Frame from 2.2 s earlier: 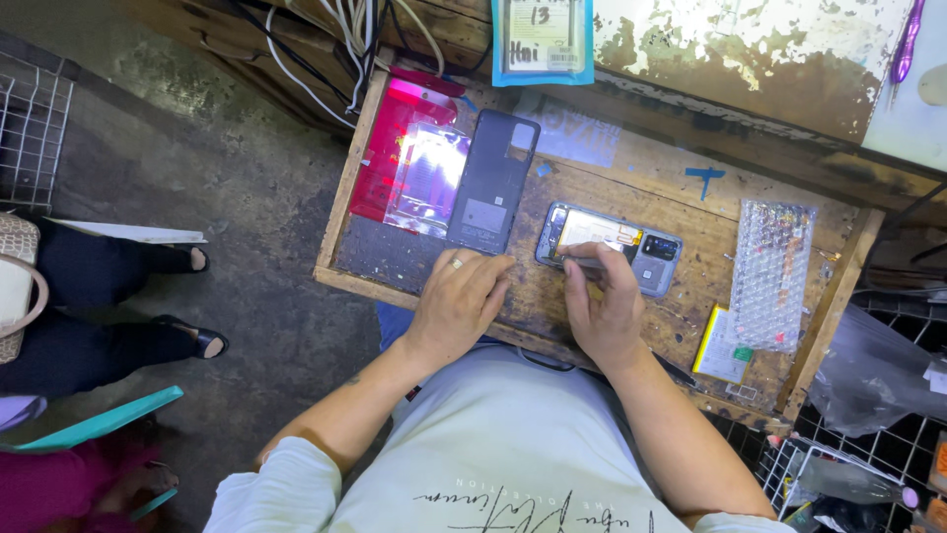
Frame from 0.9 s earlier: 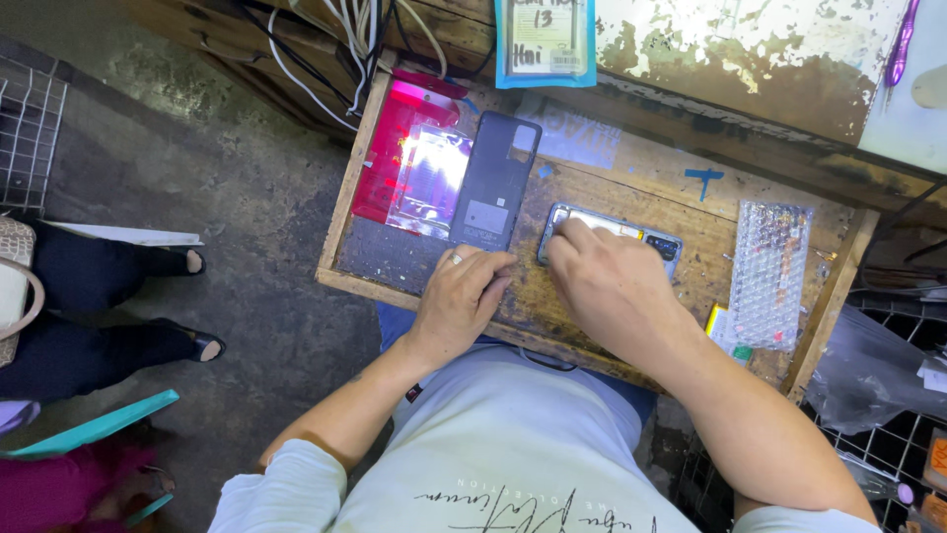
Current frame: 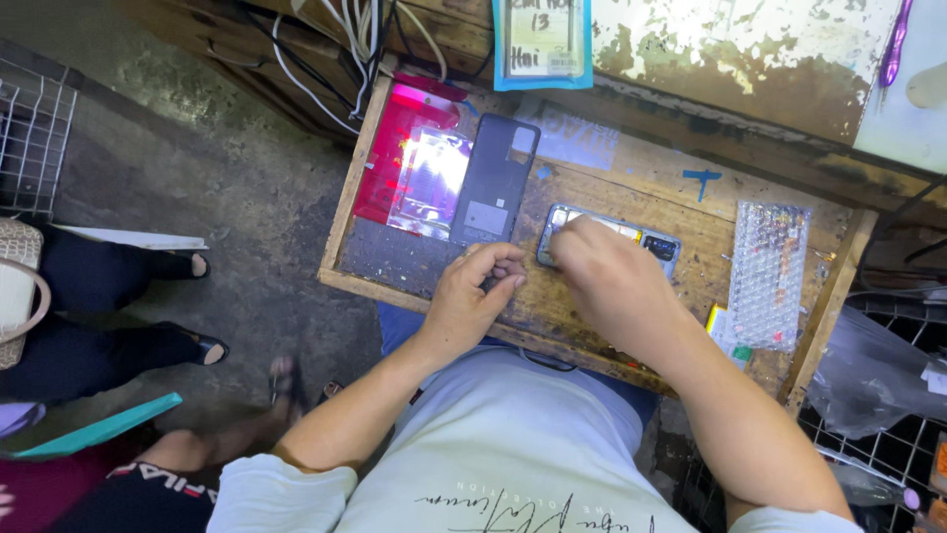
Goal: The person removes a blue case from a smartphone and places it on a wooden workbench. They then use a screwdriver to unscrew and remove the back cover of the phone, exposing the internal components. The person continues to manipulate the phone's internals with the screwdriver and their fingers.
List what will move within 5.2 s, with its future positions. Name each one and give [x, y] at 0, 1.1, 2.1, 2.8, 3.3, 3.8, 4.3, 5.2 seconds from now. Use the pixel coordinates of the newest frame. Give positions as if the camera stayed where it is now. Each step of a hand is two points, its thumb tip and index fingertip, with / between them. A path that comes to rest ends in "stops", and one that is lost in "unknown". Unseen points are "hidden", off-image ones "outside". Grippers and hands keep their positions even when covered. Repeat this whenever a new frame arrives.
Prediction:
silver precision screwdriver: hidden [618, 257] [605, 216] hidden hidden hidden hidden [695, 275]
left hand: [518, 278]/[518, 253] [548, 278]/[551, 257] [556, 232]/[573, 199] [542, 248]/[553, 207] [538, 269]/[545, 218] [537, 272]/[542, 220] [538, 275]/[542, 223] [662, 60]/[658, 51]
right hand: [568, 268]/[564, 257] [601, 274]/[649, 227] [590, 225]/[619, 188] [567, 229]/[594, 231] [570, 215]/[585, 206] [575, 220]/[580, 209] [567, 217]/[581, 210] [673, 266]/[690, 260]

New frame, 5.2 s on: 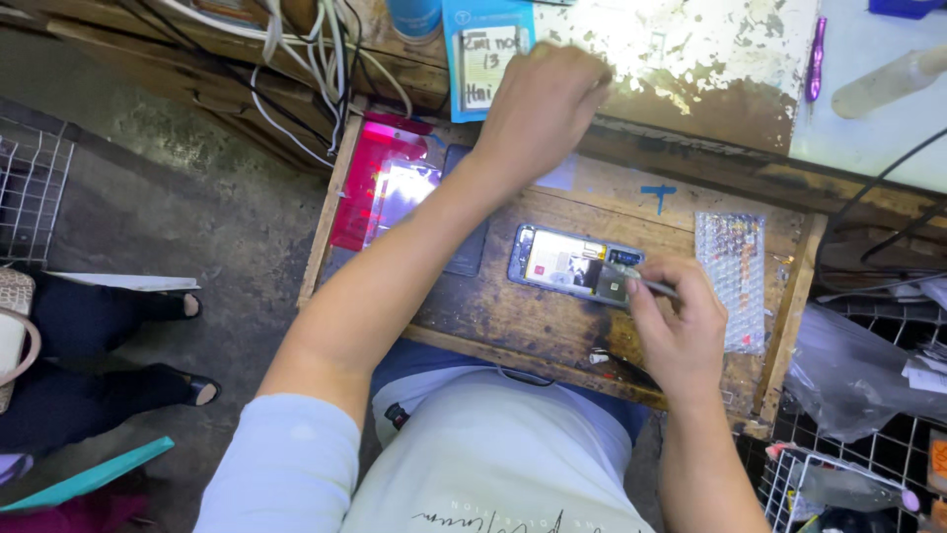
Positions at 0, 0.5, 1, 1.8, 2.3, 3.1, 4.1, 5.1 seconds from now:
silver precision screwdriver: [653, 286] [674, 309] [684, 313] [594, 284] [592, 285] [594, 292] [555, 300] hidden
left hand: [602, 91]/[598, 83] [636, 53]/[625, 42] [637, 21]/[626, 19] [510, 278]/[512, 259] [514, 279]/[515, 259] [516, 275]/[516, 262] [522, 287]/[512, 264] [525, 293]/[504, 276]
right hand: [631, 279]/[646, 272] [668, 311]/[683, 307] [675, 313]/[700, 310] [583, 294]/[639, 263] [577, 296]/[628, 265] [579, 303]/[634, 281] [534, 294]/[535, 288] [541, 300]/[544, 301]

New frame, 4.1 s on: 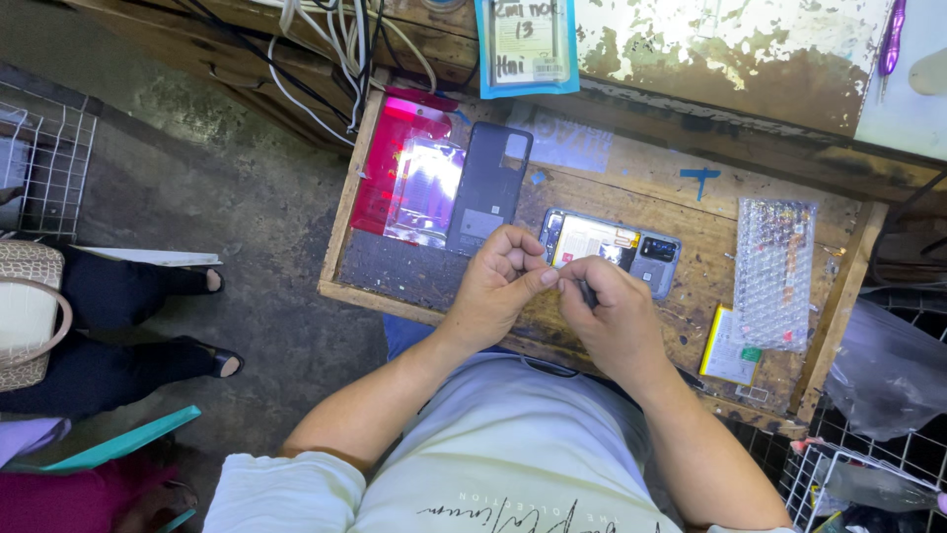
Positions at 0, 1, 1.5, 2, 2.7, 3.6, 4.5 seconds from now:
silver precision screwdriver: [586, 289] hidden hidden [659, 319] [632, 303] [612, 288] [626, 278]
left hand: [549, 274]/[540, 249] [553, 280]/[531, 261] [525, 273]/[509, 250] [536, 280]/[533, 254] [547, 286]/[550, 268] [549, 281]/[549, 262] [542, 265]/[548, 237]
right hand: [563, 281]/[565, 275] [569, 288]/[573, 289] [606, 320]/[600, 316] [629, 322]/[675, 293] [607, 308]/[681, 284] [590, 293]/[642, 264] [604, 283]/[669, 261]

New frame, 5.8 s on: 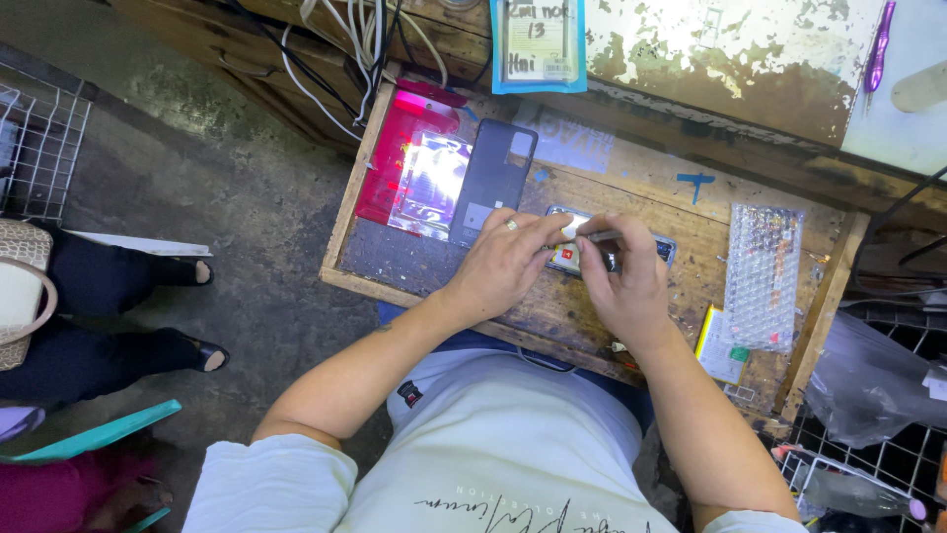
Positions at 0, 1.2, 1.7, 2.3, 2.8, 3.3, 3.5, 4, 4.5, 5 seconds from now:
silver precision screwdriver: [596, 237] [580, 251] hidden hidden hidden hidden hidden [725, 298] [738, 338] [729, 340]
left hand: [546, 257]/[566, 218] [538, 267]/[556, 212] [543, 275]/[549, 205] [543, 271]/[545, 201] [543, 270]/[544, 202] [544, 271]/[542, 203] [544, 274]/[545, 208] [655, 77]/[658, 72] [673, 27]/[665, 29] [677, 10]/[668, 4]
right hand: [581, 245]/[613, 214] [559, 243]/[573, 229] [564, 244]/[583, 240] [565, 244]/[579, 236] [562, 241]/[566, 227] [567, 246]/[569, 229] [569, 258]/[563, 233] [711, 296]/[757, 292] [722, 340]/[765, 348] [718, 343]/[762, 351]

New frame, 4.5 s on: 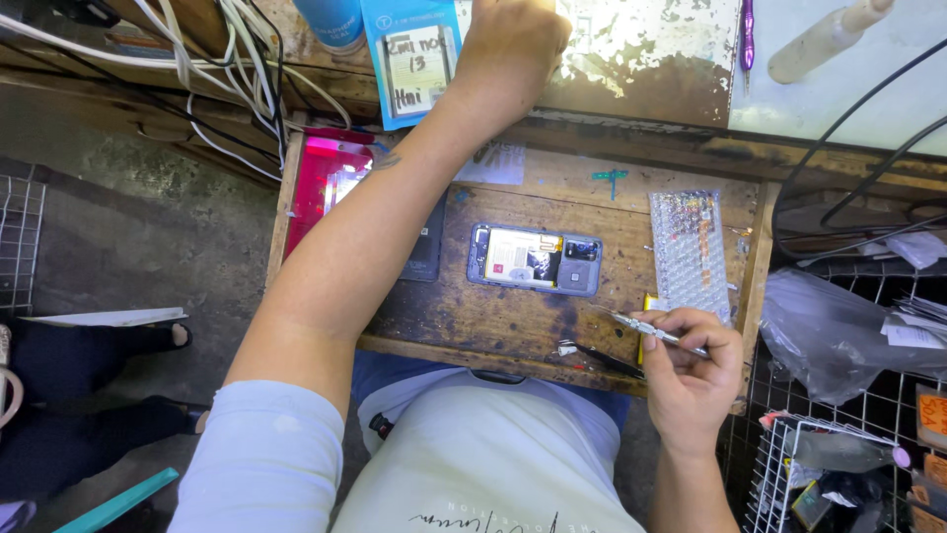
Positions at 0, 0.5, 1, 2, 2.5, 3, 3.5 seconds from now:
silver precision screwdriver: [661, 335] [655, 337] [653, 336] [552, 287] [545, 284] [526, 278] [510, 282]
left hand: [551, 51]/[543, 55] [553, 35]/[543, 31] [559, 44]/[549, 46] [485, 294]/[493, 301] [484, 295]/[482, 297] [473, 293]/[470, 293] [457, 301]/[479, 282]
right hand: [648, 339]/[685, 341] [647, 342]/[685, 344] [645, 341]/[682, 343] [546, 297]/[597, 263] [536, 292]/[573, 256] [518, 296]/[545, 249] [500, 292]/[514, 265]

